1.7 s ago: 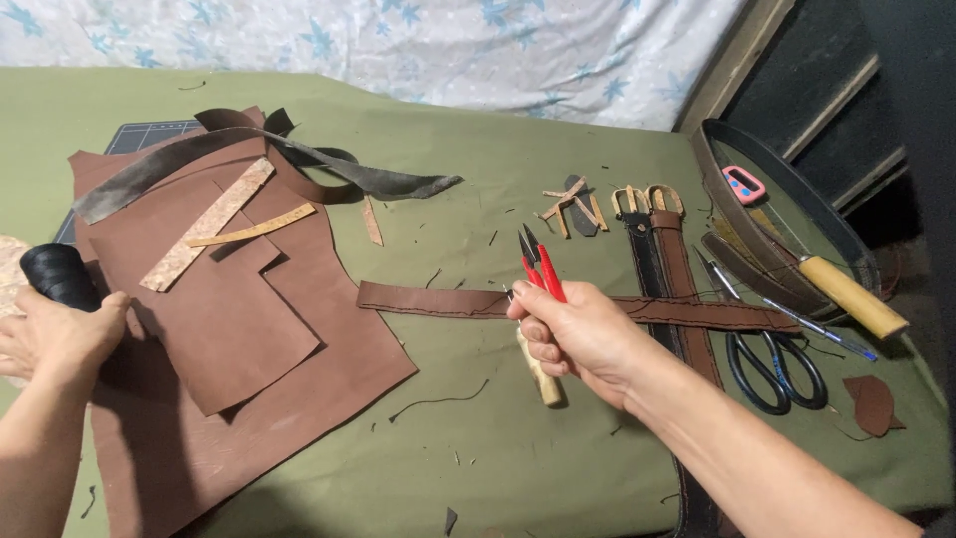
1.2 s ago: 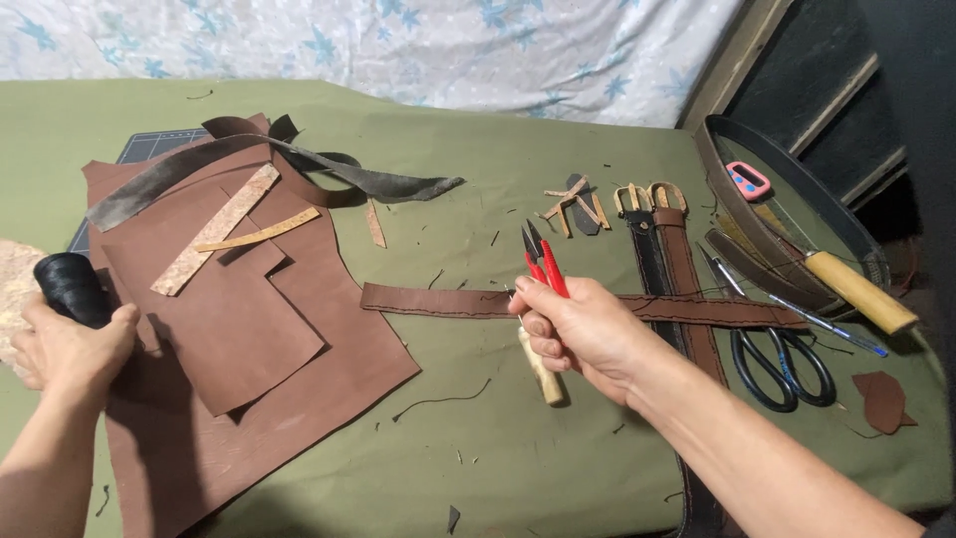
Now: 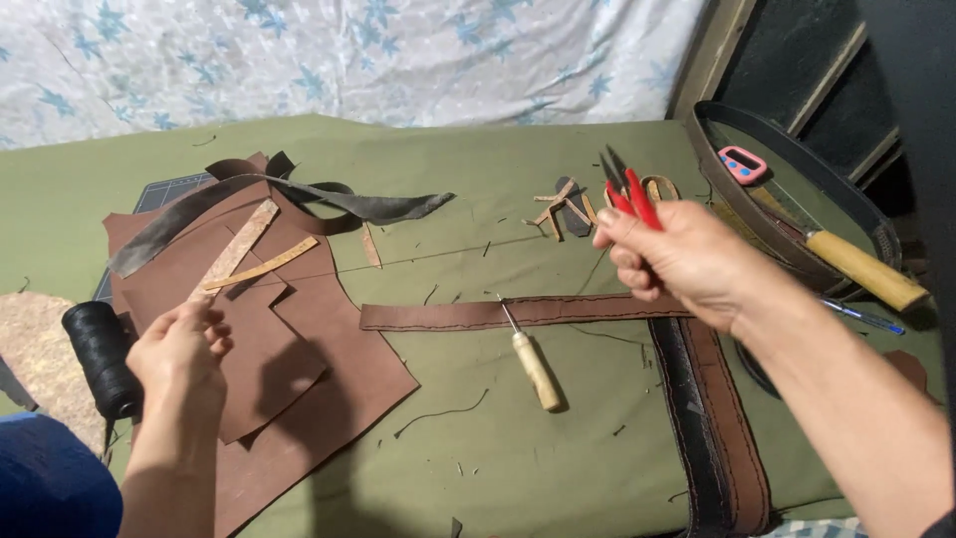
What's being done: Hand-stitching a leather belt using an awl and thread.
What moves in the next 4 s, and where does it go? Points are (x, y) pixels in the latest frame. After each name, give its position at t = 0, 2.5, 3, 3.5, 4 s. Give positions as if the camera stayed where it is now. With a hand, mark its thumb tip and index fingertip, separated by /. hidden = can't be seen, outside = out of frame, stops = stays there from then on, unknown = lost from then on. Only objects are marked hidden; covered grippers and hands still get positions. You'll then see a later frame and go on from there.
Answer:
red thread snips: (633, 199) (550, 188) (527, 165) (525, 166) (511, 181)
length of black thread: (411, 259) (370, 116) (477, 242) (489, 226) (489, 255)
left hand: (210, 300)/(209, 305) outside (377, 138)/(376, 143) (452, 229)/(486, 236) (457, 190)/(478, 196)
right hand: (600, 218)/(602, 246) (512, 217)/(515, 223) (483, 173)/(480, 187) (480, 166)/(477, 180) (467, 206)/(475, 216)

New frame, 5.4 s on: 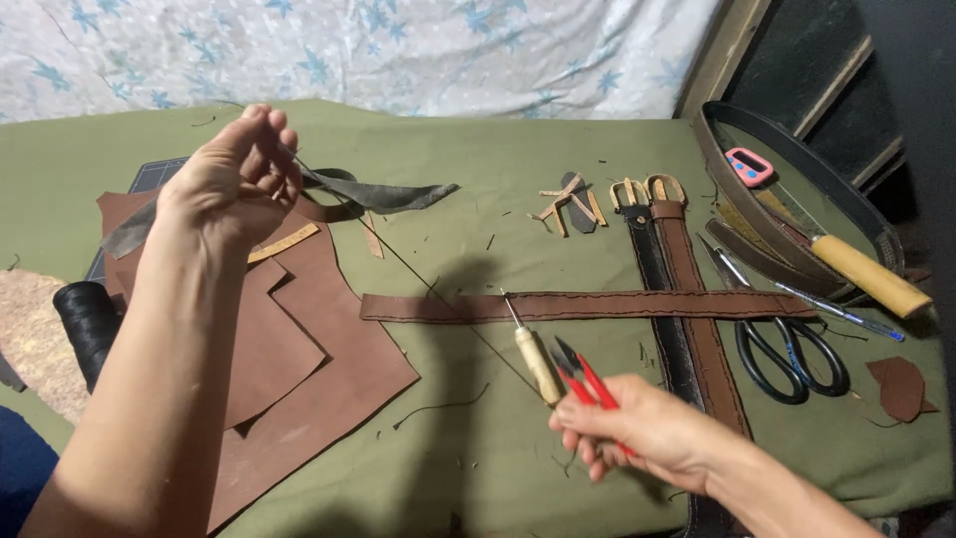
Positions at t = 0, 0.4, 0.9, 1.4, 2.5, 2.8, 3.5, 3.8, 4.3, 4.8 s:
red thread snips: (589, 389) (583, 261) (509, 125) (521, 146) (822, 317) (760, 269) (749, 265) stops
length of black thread: (426, 284) (422, 306) (417, 304) (424, 316) (471, 368) (469, 375) (442, 372) (438, 375) (465, 366) (476, 369)
small wooden-handled awl: (533, 357) (533, 357) (533, 357) (533, 357) (533, 357) (533, 357) (533, 357) (540, 361) (563, 351) (572, 357)
brown stitched leather strap without buckle: (589, 305) (589, 305) (589, 305) (589, 305) (589, 305) (589, 305) (589, 305) (579, 306) (631, 302) (671, 308)
left hand: (263, 109)/(262, 109) (372, 158)/(380, 140) (444, 203)/(452, 202) (454, 208)/(455, 211) (491, 263)/(488, 263) (477, 267)/(471, 267) (381, 276)/(365, 288) (421, 298)/(418, 300) (470, 280)/(469, 281) (497, 279)/(493, 277)
right hand: (561, 417)/(556, 431) (544, 280)/(534, 291) (448, 150)/(460, 154) (472, 177)/(479, 177) (807, 326)/(820, 312) (753, 276)/(762, 260) (520, 313)/(517, 302) (509, 334)/(519, 314) (530, 321)/(534, 281) (542, 346)/(542, 284)

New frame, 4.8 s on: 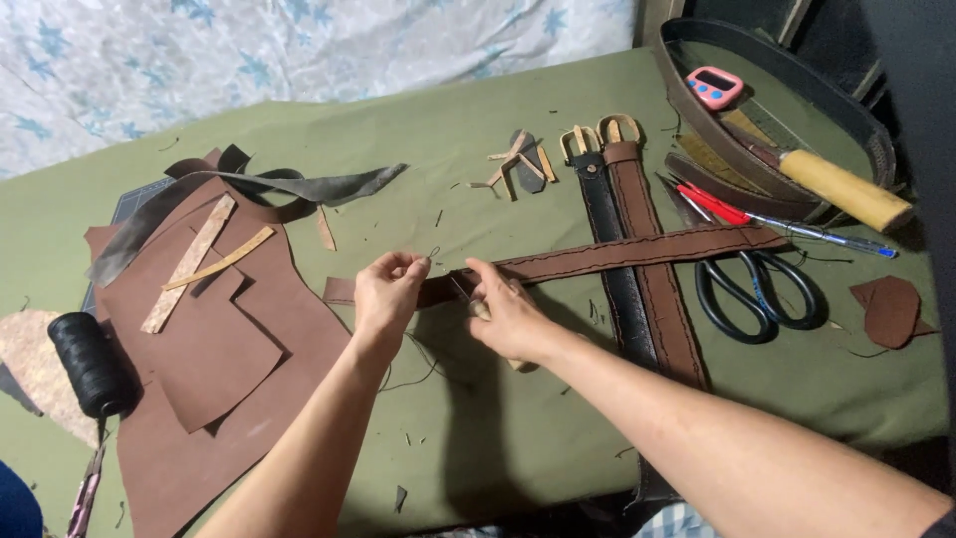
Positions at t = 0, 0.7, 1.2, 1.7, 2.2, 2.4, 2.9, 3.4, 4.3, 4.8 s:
length of black thread: (418, 356) (431, 361) (425, 369) (426, 368) (424, 371) (423, 373) (419, 378) (420, 377) (412, 377) (396, 379)
small wooden-handled awl: (494, 329) (463, 328) (460, 347) (460, 349) (449, 358) (444, 355) (437, 344) (442, 358) stops
brown stitched leather strap without buckle: (560, 265) (503, 284) (491, 303) (490, 305) (480, 315) (482, 313) (475, 305) (478, 301) (470, 311) (467, 313)
left hand: (423, 265)/(423, 264) (421, 277)/(426, 277) (417, 276)/(425, 278) (415, 280)/(421, 276) (421, 287)/(424, 285) (417, 287)/(422, 286) (437, 302)/(429, 293) (437, 295)/(432, 289) (404, 289)/(412, 281) (401, 296)/(404, 282)
right hand: (474, 322)/(471, 261) (458, 330)/(452, 270) (441, 316)/(443, 281) (439, 322)/(441, 286) (437, 319)/(432, 291) (434, 311)/(437, 279) (437, 335)/(438, 288) (430, 310)/(442, 276) (432, 316)/(444, 270) (435, 312)/(439, 265)

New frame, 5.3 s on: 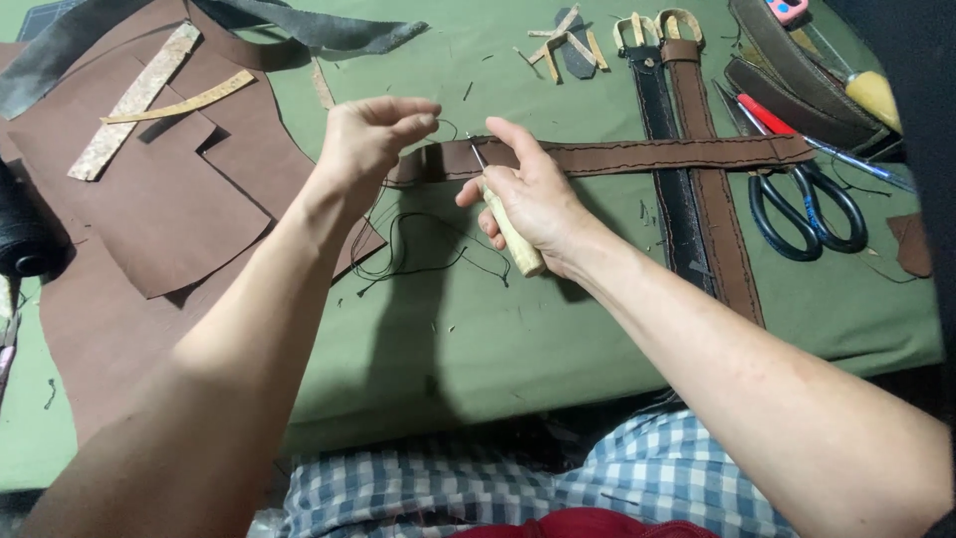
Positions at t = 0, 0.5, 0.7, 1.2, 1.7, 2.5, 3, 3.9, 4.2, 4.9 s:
length of black thread: (406, 239) (407, 236) (403, 235) (397, 226) (381, 218) (385, 215) (383, 215) (396, 215) (396, 215) (404, 217)
left hand: (437, 121)/(437, 108) (459, 118)/(464, 109) (440, 126)/(443, 116) (440, 69)/(460, 59) (385, 84)/(425, 37) (375, 93)/(398, 82) (420, 95)/(418, 107) (433, 117)/(440, 110) (423, 112)/(432, 113) (454, 108)/(436, 134)
right hand: (493, 179)/(491, 119) (496, 168)/(494, 111) (497, 167)/(487, 110) (497, 171)/(500, 108) (501, 174)/(506, 112) (505, 185)/(502, 120) (502, 183)/(500, 120) (494, 169)/(501, 110) (499, 168)/(493, 105) (474, 154)/(515, 132)

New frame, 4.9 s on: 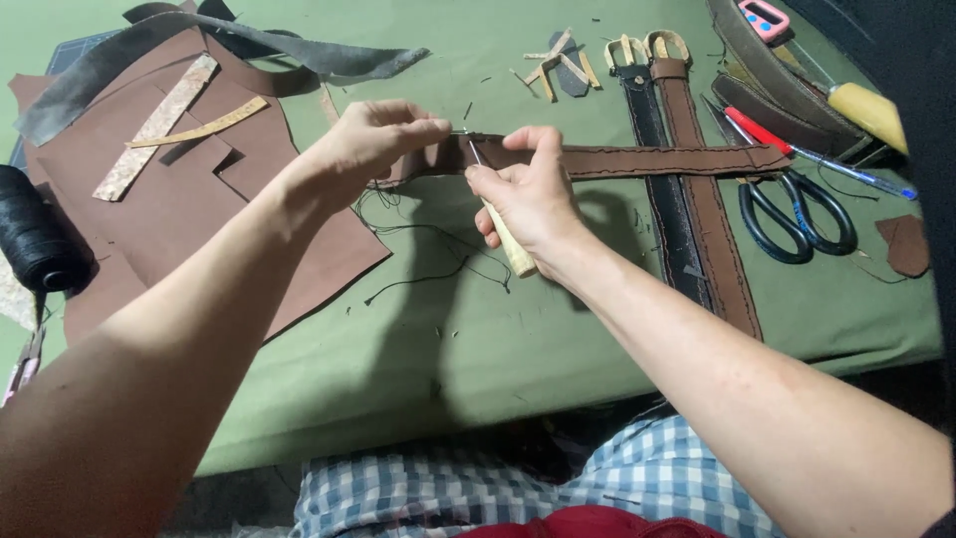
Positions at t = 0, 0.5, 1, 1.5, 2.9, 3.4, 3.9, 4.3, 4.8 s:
length of black thread: (406, 229) (417, 235) (422, 235) (436, 241) (449, 254) (445, 250) (457, 254) stops
small wooden-handled awl: (503, 226) (508, 232) (514, 237) (519, 229) (518, 218) (508, 212) (526, 203) (517, 220) (538, 204)
brown stitched leather strap without buckle: (577, 161) (574, 166) (568, 136) (570, 137) (566, 135) (564, 137) (564, 138) (563, 130) (560, 145)
left hand: (452, 127)/(436, 150) (464, 134)/(456, 148) (458, 141)/(450, 152) (486, 153)/(481, 139) (472, 156)/(475, 154) (468, 162)/(467, 156) (470, 151)/(468, 153) (474, 158)/(468, 161) (467, 147)/(469, 152)
right hand: (471, 169)/(510, 147) (480, 181)/(483, 159) (489, 185)/(489, 159) (500, 165)/(496, 155) (488, 165)/(476, 165) (475, 164)/(469, 161) (495, 159)/(475, 155) (484, 187)/(483, 155) (509, 162)/(513, 160)

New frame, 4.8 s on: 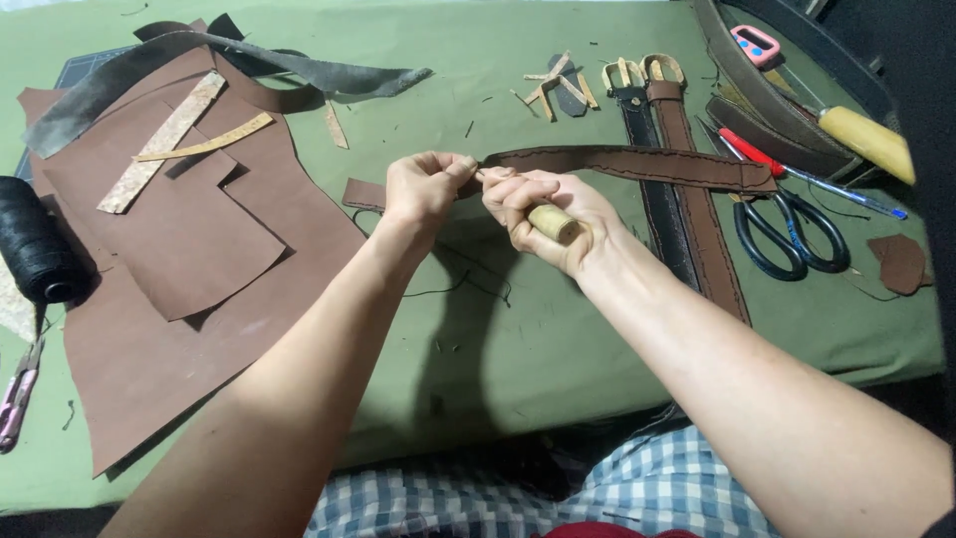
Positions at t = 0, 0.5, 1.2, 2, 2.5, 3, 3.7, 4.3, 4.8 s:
small wooden-handled awl: (541, 215) (543, 212) (516, 235) (522, 238) (528, 237) (625, 229) (671, 215) (706, 205) (706, 205)
brown stitched leather strap without buckle: (562, 158) (564, 154) (562, 145) (560, 145) (563, 141) (553, 149) (561, 145) (619, 151) (626, 151)
left hand: (471, 160)/(473, 165) (469, 174)/(469, 171) (479, 158)/(473, 160) (470, 161)/(467, 181) (474, 158)/(471, 167) (465, 158)/(462, 180) (475, 140)/(461, 152) (487, 145)/(477, 168) (485, 137)/(485, 152)
right hand: (513, 175)/(517, 173) (516, 178)/(522, 175) (497, 189)/(492, 149) (502, 191)/(505, 143) (511, 191)/(517, 126) (597, 205)/(606, 144) (647, 213)/(651, 174) (502, 136)/(507, 120) (512, 130)/(505, 136)

